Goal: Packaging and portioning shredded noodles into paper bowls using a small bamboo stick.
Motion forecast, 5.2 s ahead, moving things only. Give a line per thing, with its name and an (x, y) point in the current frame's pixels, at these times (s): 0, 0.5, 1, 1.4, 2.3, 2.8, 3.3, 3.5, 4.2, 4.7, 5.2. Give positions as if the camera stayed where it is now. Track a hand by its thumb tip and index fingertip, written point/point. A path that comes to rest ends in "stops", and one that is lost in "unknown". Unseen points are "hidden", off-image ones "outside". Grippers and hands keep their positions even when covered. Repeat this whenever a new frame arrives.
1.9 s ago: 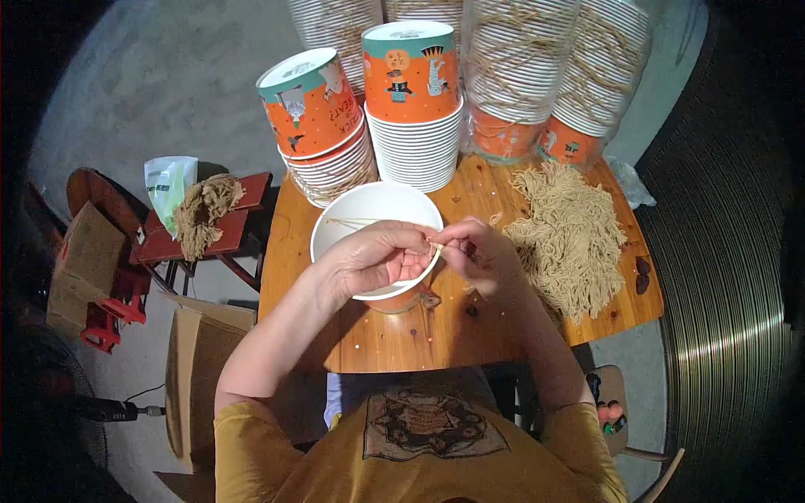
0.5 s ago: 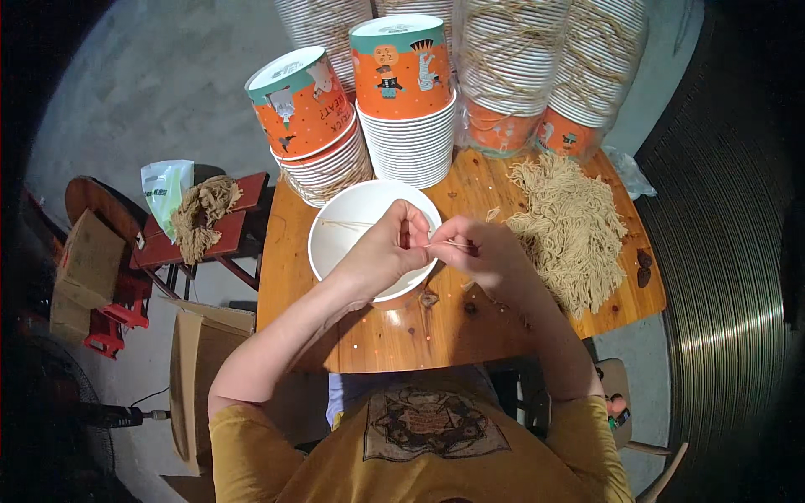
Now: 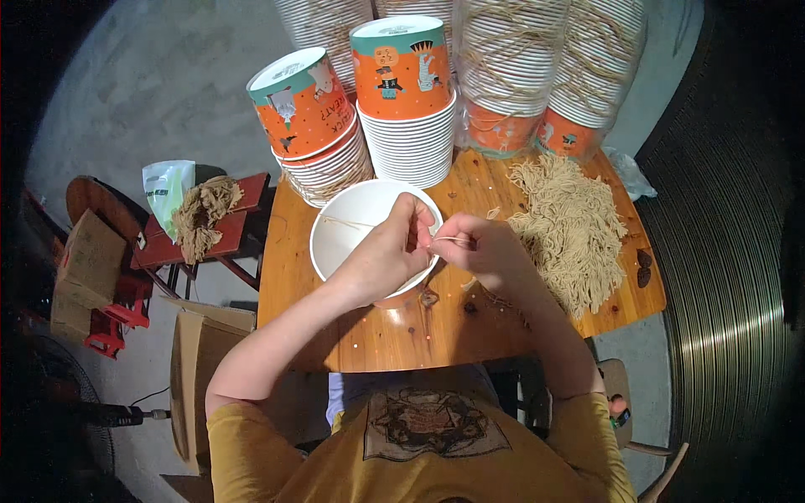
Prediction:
left hand: (428, 252)/(427, 226) (411, 247)/(416, 228) (428, 246)/(424, 247) (427, 244)/(424, 243) (424, 251)/(417, 224) (425, 255)/(420, 228) (422, 254)/(428, 251) (419, 248)/(421, 246) (428, 232)/(429, 231) (441, 240)/(444, 243) (441, 237)/(446, 241)
right hand: (438, 248)/(445, 245) (442, 246)/(446, 248) (440, 250)/(443, 251) (442, 247)/(444, 247) (442, 248)/(443, 246) (440, 252)/(443, 249) (442, 248)/(442, 247) (442, 250)/(440, 249) (449, 245)/(446, 243) (439, 213)/(434, 208) (450, 248)/(454, 240)

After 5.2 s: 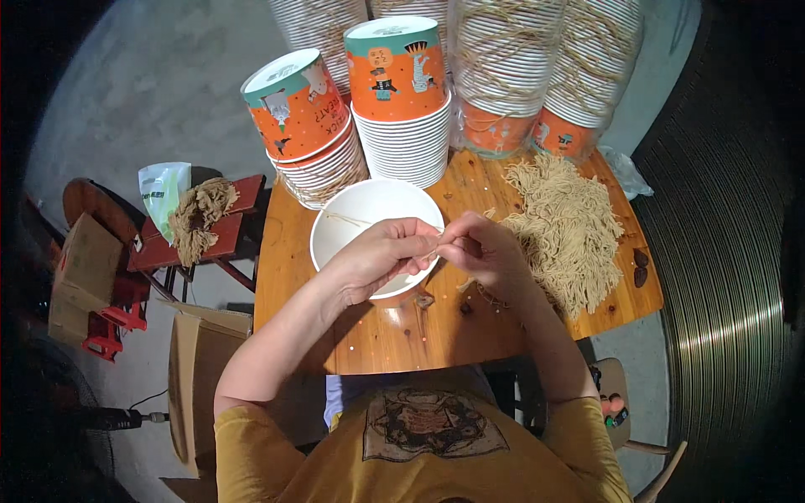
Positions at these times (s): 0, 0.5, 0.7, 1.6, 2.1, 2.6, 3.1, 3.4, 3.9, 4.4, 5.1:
left hand: (434, 239)/(438, 243) (433, 259)/(437, 235) (425, 261)/(431, 224) (421, 256)/(432, 217) (423, 257)/(430, 220) (422, 252)/(422, 242) (419, 250)/(415, 250) (424, 254)/(418, 244) (430, 251)/(421, 226) (432, 255)/(427, 231) (422, 251)/(417, 247)
right hand: (443, 251)/(447, 242) (438, 250)/(443, 238) (437, 252)/(441, 241) (434, 251)/(438, 249) (438, 248)/(444, 251) (438, 252)/(442, 255) (436, 260)/(439, 257) (434, 261)/(440, 257) (437, 248)/(439, 245) (443, 251)/(444, 240) (442, 257)/(445, 249)

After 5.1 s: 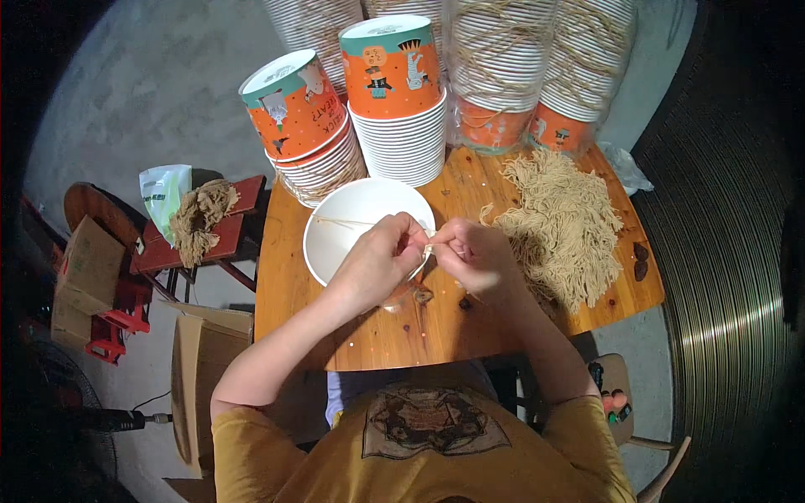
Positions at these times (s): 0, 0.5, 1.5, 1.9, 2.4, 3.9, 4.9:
right hand: (441, 251)/(443, 243) (445, 250)/(446, 248) (450, 244)/(452, 241) (449, 244)/(448, 243) (453, 238)/(452, 238) (444, 251)/(448, 239) (440, 252)/(449, 239)

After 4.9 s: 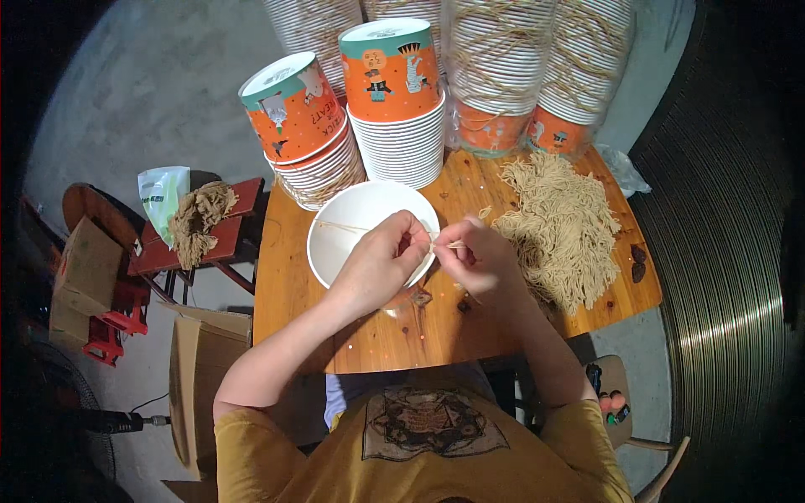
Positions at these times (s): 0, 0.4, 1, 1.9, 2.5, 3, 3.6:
orange paper bucket with white interior: (374, 239) (369, 240) (398, 233) (411, 230) (425, 235) (390, 240) (330, 245)
tan twine handle: (392, 234) (391, 234) (399, 241) (406, 231) (405, 228) (431, 218) (391, 205)
left hand: (425, 244)/(416, 244) (425, 268)/(405, 256) (360, 280)/(366, 268) (386, 286)/(387, 269) (381, 285)/(380, 268) (351, 281)/(350, 263) (267, 231)/(250, 188)
right hand: (438, 255)/(447, 242) (449, 254)/(448, 242) (405, 231)/(403, 223) (415, 217)/(406, 212) (411, 216)/(406, 207) (476, 181)/(470, 178) (400, 223)/(401, 233)

